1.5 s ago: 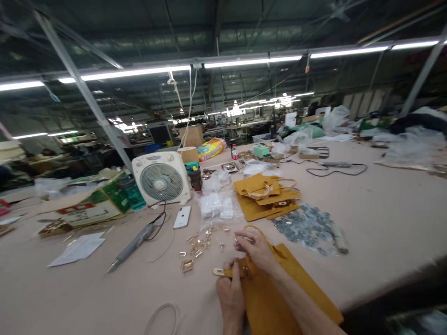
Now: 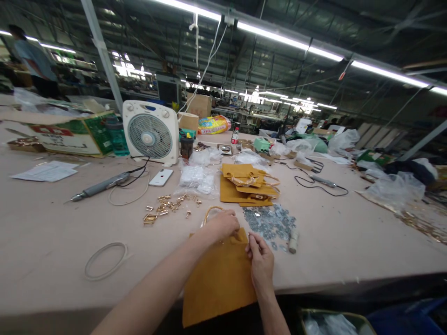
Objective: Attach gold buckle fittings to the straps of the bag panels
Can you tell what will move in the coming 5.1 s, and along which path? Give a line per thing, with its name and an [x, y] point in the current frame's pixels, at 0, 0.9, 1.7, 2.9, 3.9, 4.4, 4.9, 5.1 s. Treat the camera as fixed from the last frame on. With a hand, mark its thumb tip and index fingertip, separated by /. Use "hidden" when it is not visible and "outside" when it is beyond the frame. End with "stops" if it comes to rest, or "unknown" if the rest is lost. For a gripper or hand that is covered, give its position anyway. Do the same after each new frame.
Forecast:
mustard bag panel with handle, straps and beige backing: [220, 274] [223, 275] [219, 276] [222, 277] [226, 276] [237, 248] [251, 285] [246, 299]
small gold buckle fitting: [248, 235] [243, 234] [239, 236] hidden hidden hidden hidden hidden
left hand: [236, 233]/[236, 238] [232, 251]/[224, 236] [234, 251]/[226, 232] [204, 228]/[210, 217] [193, 251]/[189, 235] [231, 300]/[224, 254] [203, 256]/[206, 251] [207, 254]/[206, 256]
right hand: [252, 237]/[248, 234] [243, 235]/[243, 235] [241, 237]/[240, 235] [242, 236]/[255, 223] [256, 254]/[267, 227] [254, 278]/[286, 261] [254, 283]/[270, 254] [276, 254]/[265, 246]

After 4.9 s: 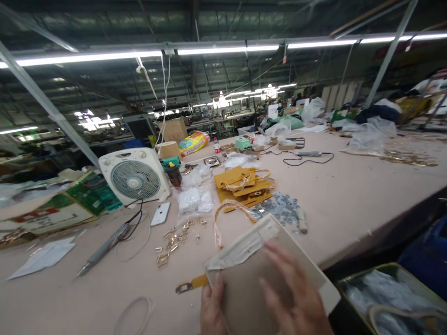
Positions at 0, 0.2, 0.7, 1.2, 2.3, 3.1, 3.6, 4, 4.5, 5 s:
mustard bag panel with handle, straps and beige backing: [269, 284] [271, 298] [259, 296] [258, 294] [260, 291] [256, 294] [255, 293] [255, 293] [255, 291] [257, 289]
left hand: [219, 276]/[223, 269] [221, 272]/[224, 273] [218, 268]/[216, 262] [243, 274]/[242, 256] [245, 274]/[240, 255] [252, 274]/[238, 253] [250, 272]/[238, 253] stops
right hand: [268, 281]/[269, 248] [281, 244]/[272, 241] [267, 242]/[264, 228] [261, 250]/[256, 249] [289, 235]/[284, 236] [240, 249]/[242, 248] [241, 256]/[241, 258] [244, 256]/[241, 258] [243, 256]/[242, 259] [269, 242]/[265, 238]

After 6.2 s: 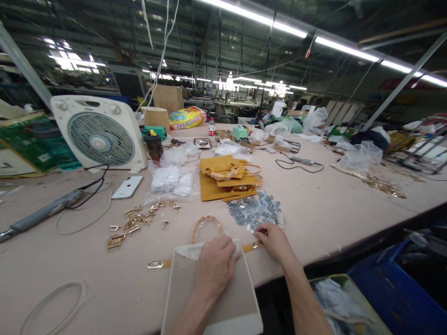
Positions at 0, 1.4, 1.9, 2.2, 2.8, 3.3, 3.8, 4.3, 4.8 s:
mustard bag panel with handle, straps and beige backing: [211, 290] [213, 294] [213, 294] [213, 294] [213, 291] [211, 286] [212, 283] stops
small silver backing plate: [256, 233] [237, 253] stops
left hand: [237, 252]/[234, 255] [243, 260]/[237, 247] stops
right hand: [256, 232]/[255, 235] [239, 254]/[239, 256] [239, 254]/[239, 255] [239, 253]/[240, 246] [240, 253]/[236, 246] [266, 237]/[263, 233] [263, 221]/[259, 217] [263, 209]/[256, 208] [264, 209]/[261, 209]

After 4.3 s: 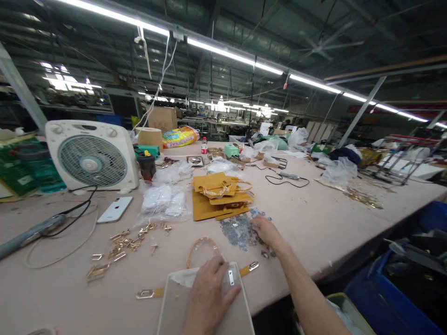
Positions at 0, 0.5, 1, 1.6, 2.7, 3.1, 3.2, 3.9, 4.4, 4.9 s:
mustard bag panel with handle, straps and beige backing: [206, 312] [206, 312] [203, 326] outside outside outside outside outside outside [203, 331]
small silver backing plate: hidden hidden [253, 220] [251, 222] hidden hidden hidden [170, 301] [172, 302] [174, 297]
left hand: [234, 287]/[231, 269] [233, 285]/[232, 269] [235, 290]/[231, 273] [235, 293]/[230, 271] [173, 308]/[175, 296] [173, 301]/[174, 301] [172, 301]/[173, 302] [182, 316]/[175, 287] [178, 314]/[175, 286] [179, 308]/[175, 281]
right hand: [256, 227]/[249, 226] [256, 227]/[254, 227] [256, 228]/[254, 226] [253, 225]/[256, 222] [221, 271]/[222, 264] [217, 274]/[217, 269] [216, 276]/[216, 270] [171, 292]/[170, 300] [174, 291]/[170, 291] [240, 244]/[241, 234]

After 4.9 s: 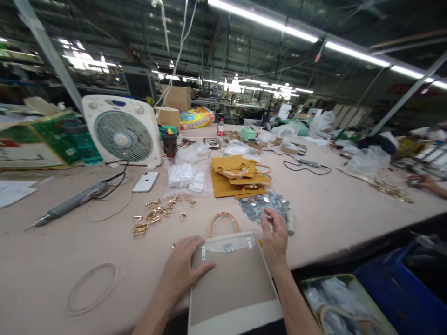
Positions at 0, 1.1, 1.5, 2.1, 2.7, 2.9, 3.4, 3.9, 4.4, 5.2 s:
short beige cylindrical pressing tool: [290, 221] [299, 231] [274, 230] [265, 247] [257, 241] [252, 236] [260, 233] [252, 232] [255, 234] [253, 240]
left hand: [210, 262]/[206, 242] [252, 275]/[255, 251] [257, 268]/[254, 248] [257, 264]/[253, 246] [255, 262]/[252, 245] [255, 262]/[251, 242] [257, 261]/[248, 234] [258, 259]/[247, 233] [257, 260]/[248, 235] [254, 259]/[247, 233]
right hand: [265, 218]/[265, 210] [301, 227]/[298, 222] [280, 221]/[276, 220] [282, 231]/[275, 243] [267, 227]/[261, 240] [260, 219]/[256, 231] [268, 211]/[262, 222] [252, 207]/[252, 220] [262, 210]/[260, 225] [258, 219]/[256, 233]

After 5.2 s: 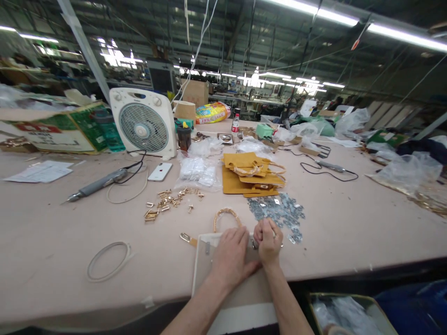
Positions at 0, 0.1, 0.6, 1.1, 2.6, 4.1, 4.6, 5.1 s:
mustard bag panel with handle, straps and beige backing: [233, 281] [231, 281] [233, 284] [233, 282] [223, 283] [233, 282] stops
short beige cylindrical pressing tool: [258, 242] [258, 242] [263, 240] [245, 245] [236, 233] [231, 244] [228, 248] [228, 236]
left hand: [257, 262]/[252, 233] [247, 258]/[247, 233] [233, 248]/[237, 244] [230, 249]/[235, 244] [230, 251]/[231, 247] [236, 261]/[233, 240] [233, 258]/[233, 243] [236, 265]/[231, 241]
right hand: [265, 221]/[262, 236] [267, 222]/[263, 237] [273, 225]/[264, 237] [262, 230]/[253, 245] [241, 203]/[239, 217] [244, 225]/[241, 241] [231, 232]/[229, 248] [233, 210]/[233, 225]

